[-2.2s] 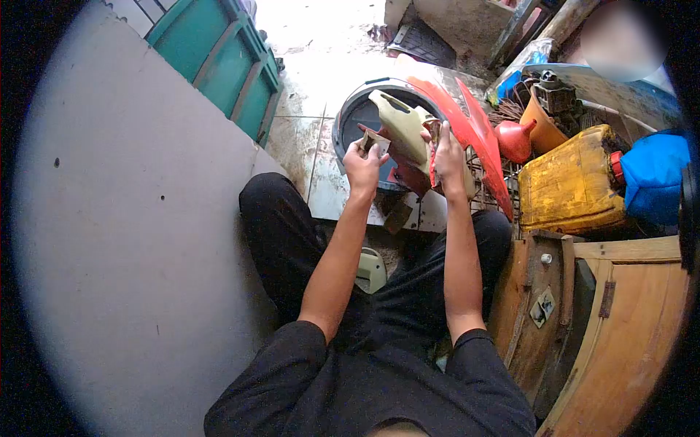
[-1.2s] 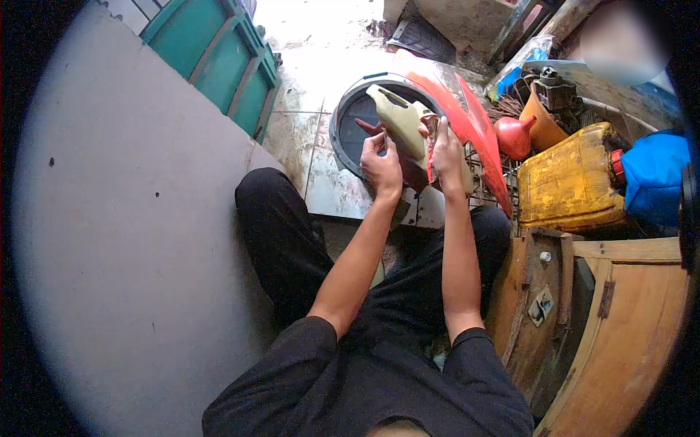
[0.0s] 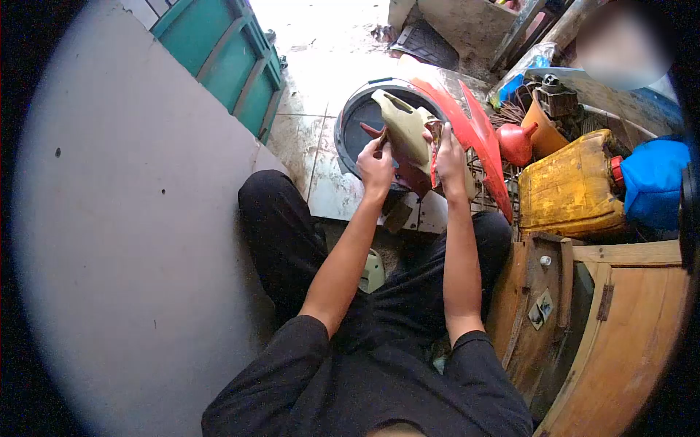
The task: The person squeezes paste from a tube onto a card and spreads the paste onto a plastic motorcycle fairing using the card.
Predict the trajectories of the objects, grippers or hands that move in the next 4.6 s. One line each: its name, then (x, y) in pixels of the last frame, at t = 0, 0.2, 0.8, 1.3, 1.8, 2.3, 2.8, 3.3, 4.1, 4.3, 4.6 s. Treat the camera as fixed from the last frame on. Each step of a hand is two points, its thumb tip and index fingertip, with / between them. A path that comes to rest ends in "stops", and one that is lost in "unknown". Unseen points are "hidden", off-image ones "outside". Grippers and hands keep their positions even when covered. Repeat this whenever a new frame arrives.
small spreader card: (384, 139) (386, 140) (387, 145) (399, 155) (372, 122) (359, 139) (367, 143) (366, 137) stops
red paste tube: (435, 154) (435, 154) (436, 155) (436, 154) (441, 158) (403, 165) (399, 163) (390, 156) stops
left hand: (389, 142)/(385, 136) (390, 143)/(387, 136) (391, 150)/(393, 146) (405, 150)/(402, 142) (368, 127)/(371, 121) (357, 133)/(363, 135) (369, 130)/(374, 140) (369, 124)/(373, 137) (373, 120)/(374, 134) stops
right hand: (449, 124)/(425, 137) (448, 124)/(425, 137) (449, 125)/(425, 137) (451, 125)/(427, 132) (465, 130)/(433, 142) (419, 141)/(401, 171) (411, 137)/(395, 168) (401, 131)/(386, 161) (393, 132)/(384, 158) (396, 129)/(386, 157) (394, 136)/(386, 157)

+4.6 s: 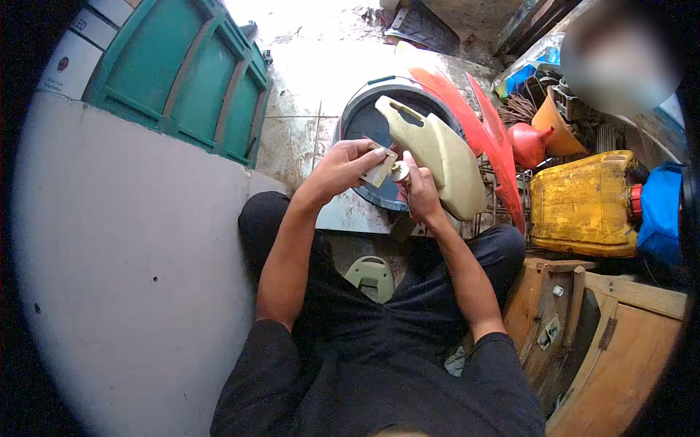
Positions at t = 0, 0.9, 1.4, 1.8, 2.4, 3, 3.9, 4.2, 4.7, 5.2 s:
small spreader card: (380, 166) (379, 166) (372, 177) (373, 188) (375, 198) (412, 189) (417, 187) (419, 192) (405, 181) (391, 171)
red paste tube: (402, 178) (400, 176) (393, 184) (393, 195) (447, 222) (474, 211) (473, 197) stops
left hand: (385, 151)/(390, 161) (384, 154)/(387, 162) (373, 167)/(376, 176) (373, 181)/(379, 187) (375, 188)/(385, 189) (407, 184)/(412, 186) (414, 176)/(418, 182) (417, 181)/(421, 186) (435, 198)/(430, 209) (397, 179)/(397, 177)
right hand: (405, 160)/(396, 182) (396, 176)/(401, 154) (405, 171)/(402, 191) (406, 184)/(409, 204) (464, 190)/(443, 206) (477, 184)/(469, 199) (474, 164)/(475, 177) (474, 163)/(474, 183) (470, 165)/(466, 168) (472, 167)/(473, 175)

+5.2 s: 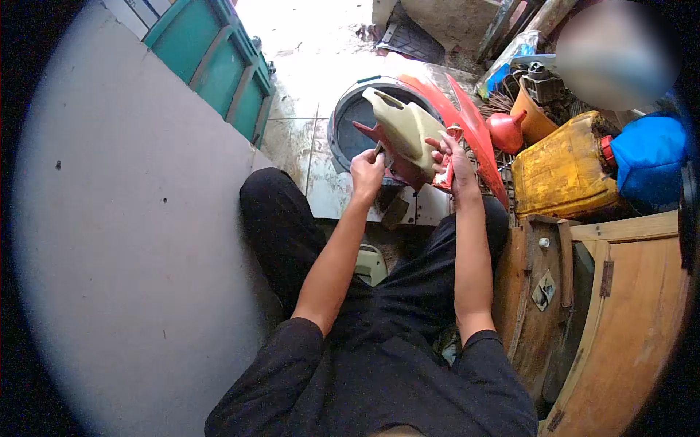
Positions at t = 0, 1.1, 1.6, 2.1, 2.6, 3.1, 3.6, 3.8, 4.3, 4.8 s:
small spreader card: (377, 150) (383, 151) (386, 153) (396, 155) (375, 150) (385, 149) (388, 152) (375, 148) (384, 149) (398, 151)
left hand: (382, 156)/(383, 156) (389, 156)/(389, 153) (390, 156)/(390, 152) (401, 160)/(401, 154) (382, 154)/(379, 150) (390, 152)/(390, 153) (391, 156)/(393, 154) (376, 153)/(378, 150) (386, 158)/(388, 151) (400, 159)/(402, 154)

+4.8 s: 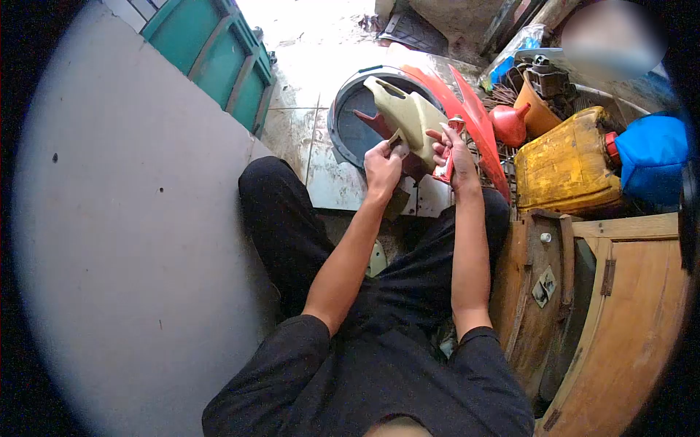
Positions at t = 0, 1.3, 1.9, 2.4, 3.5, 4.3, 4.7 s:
small spreader card: (398, 141) (381, 140) (403, 149) (384, 144) (393, 141) (357, 153) (358, 166)
red paste tube: (447, 152) (448, 154) (447, 154) (448, 154) (449, 155) (416, 189) (398, 206)
left hand: (400, 149)/(403, 144) (385, 145)/(385, 144) (406, 153)/(405, 146) (388, 148)/(389, 143) (395, 147)/(393, 140) (355, 159)/(356, 149) (357, 170)/(361, 160)
right hand: (447, 126)/(440, 127) (448, 128)/(440, 127) (447, 126)/(439, 127) (448, 127)/(441, 129) (448, 127)/(441, 127) (403, 173)/(406, 191) (389, 185)/(393, 205)

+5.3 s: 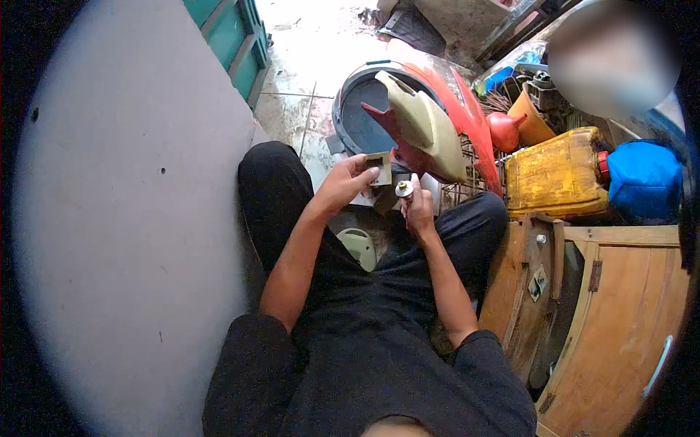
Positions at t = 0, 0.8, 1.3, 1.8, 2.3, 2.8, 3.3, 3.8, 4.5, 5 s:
small spreader card: (378, 168) (382, 180) (381, 183) (380, 185) (382, 172) (404, 154) (410, 148) (416, 147) (426, 153) (428, 158)
red paste tube: (405, 199) (400, 197) (398, 198) (396, 198) (400, 187) (465, 161) (461, 153) stops
left hand: (379, 171)/(383, 166) (384, 178)/(387, 181) (385, 179)/(385, 185) (383, 181)/(383, 187) (385, 170)/(389, 171) (408, 159)/(406, 154) (415, 149)/(412, 144) (418, 150)/(415, 142) (425, 157)/(424, 146) (420, 163)/(425, 153)
right hand: (411, 179)/(399, 195) (399, 192)/(403, 178) (399, 194)/(403, 178) (403, 189)/(403, 184) (411, 178)/(406, 195) (460, 136)/(460, 153) (457, 131)/(453, 128) stops

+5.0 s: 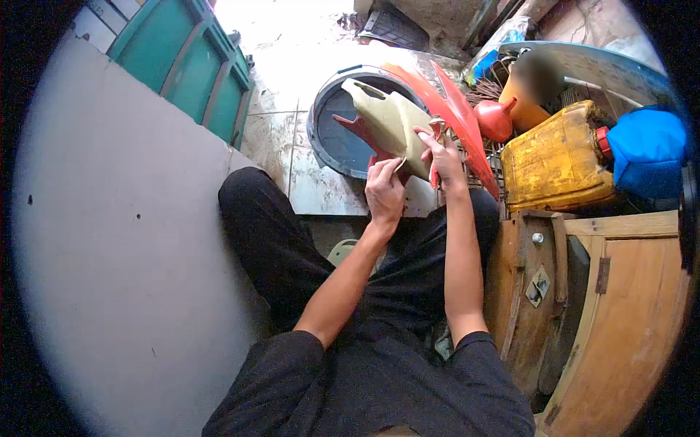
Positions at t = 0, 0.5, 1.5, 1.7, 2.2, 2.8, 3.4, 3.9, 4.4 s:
small spreader card: (400, 164) (379, 152) (384, 157) (386, 157) (387, 158) (394, 149) (378, 152) (399, 150) (393, 158)
left hand: (393, 170)/(396, 159) (378, 158)/(378, 148) (386, 156)/(384, 150) (387, 157)/(386, 150) (387, 157)/(387, 151) (391, 155)/(392, 144) (379, 156)/(378, 148) (393, 155)/(399, 145) (395, 155)/(397, 151)

